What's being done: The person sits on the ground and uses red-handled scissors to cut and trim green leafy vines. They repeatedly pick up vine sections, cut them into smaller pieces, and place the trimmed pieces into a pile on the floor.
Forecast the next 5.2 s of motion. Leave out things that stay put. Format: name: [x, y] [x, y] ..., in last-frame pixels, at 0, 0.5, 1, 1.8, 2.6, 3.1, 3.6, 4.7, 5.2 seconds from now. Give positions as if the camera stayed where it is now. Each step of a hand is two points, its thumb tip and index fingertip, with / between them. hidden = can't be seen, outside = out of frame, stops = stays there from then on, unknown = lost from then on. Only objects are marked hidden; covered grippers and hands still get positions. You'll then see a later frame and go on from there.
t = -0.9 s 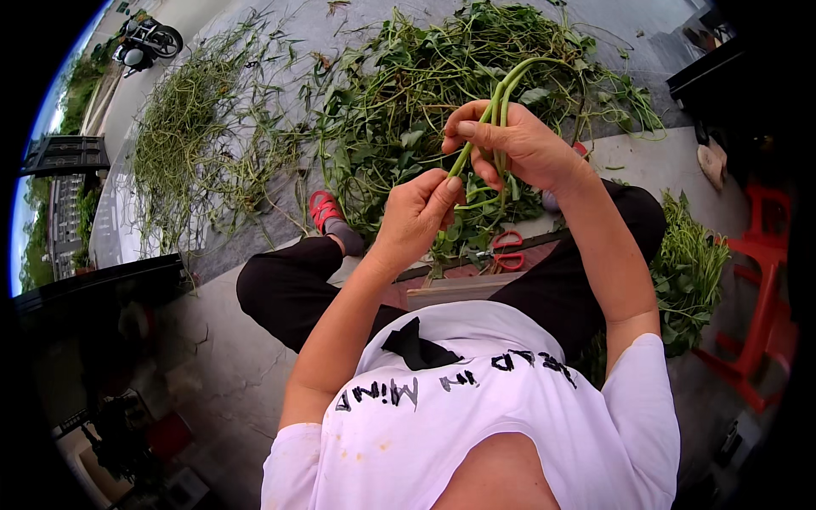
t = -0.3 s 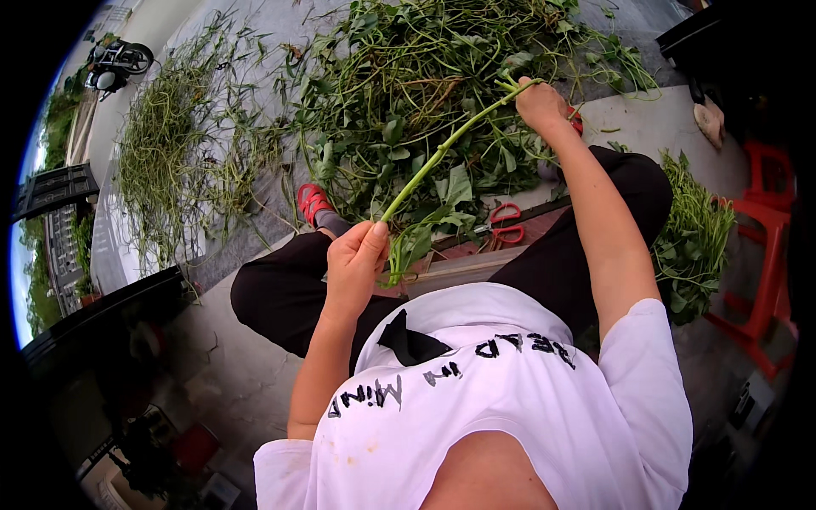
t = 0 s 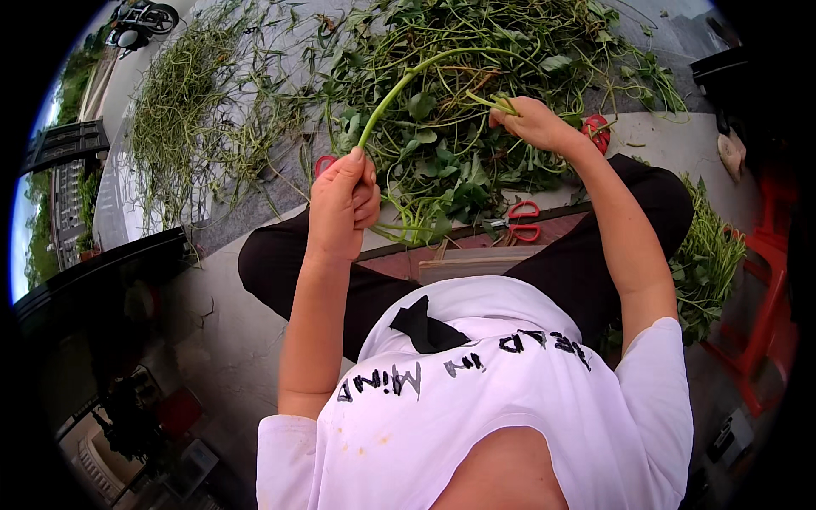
long green vine: [403, 83] [398, 66] [446, 73] [464, 133] [392, 124] [386, 111] [351, 111] [381, 120] [345, 120]
bunch of green leafy stalks: [505, 107] [434, 152] [477, 112] [548, 121] [497, 84] [434, 126] [408, 167] [438, 142] [408, 174]
left hand: [353, 148]/[365, 180] [346, 100]/[376, 98] [461, 170]/[454, 161] [413, 219]/[418, 225] [374, 207]/[390, 215] [384, 177]/[402, 184] [338, 138]/[364, 133] [380, 182]/[385, 214] [334, 149]/[354, 170]
right hand: [492, 111]/[499, 123] [419, 155]/[427, 158] [449, 97]/[442, 112] [500, 103]/[505, 108] [496, 88]/[499, 93] [446, 131]/[450, 125] [388, 188]/[403, 193] [442, 148]/[447, 134] [395, 197]/[395, 197]

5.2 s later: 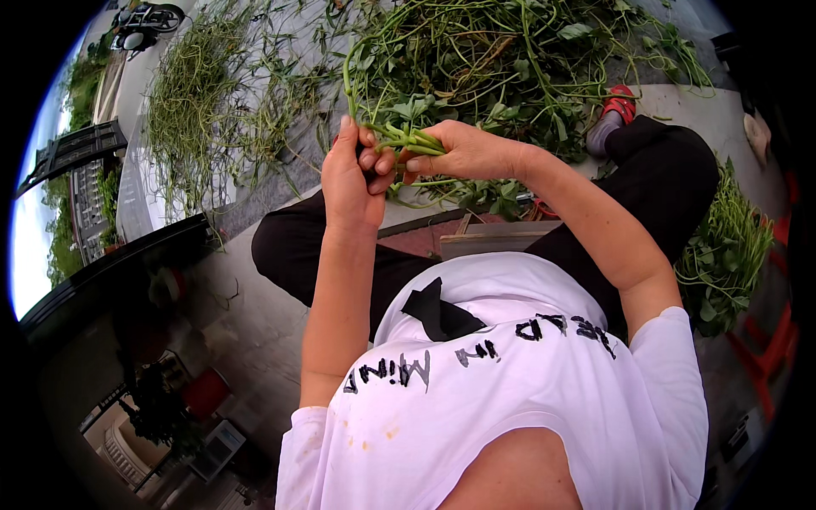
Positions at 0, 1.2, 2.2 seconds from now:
long green vine: [349, 89] [415, 70] [317, 92]
bunch of green leafy stalks: [421, 143] [442, 120] [425, 149]
left hand: [340, 120]/[362, 140] [353, 106]/[392, 100] [320, 99]/[369, 93]
right hand: [407, 166]/[409, 168] [410, 146]/[423, 137] [416, 165]/[424, 145]

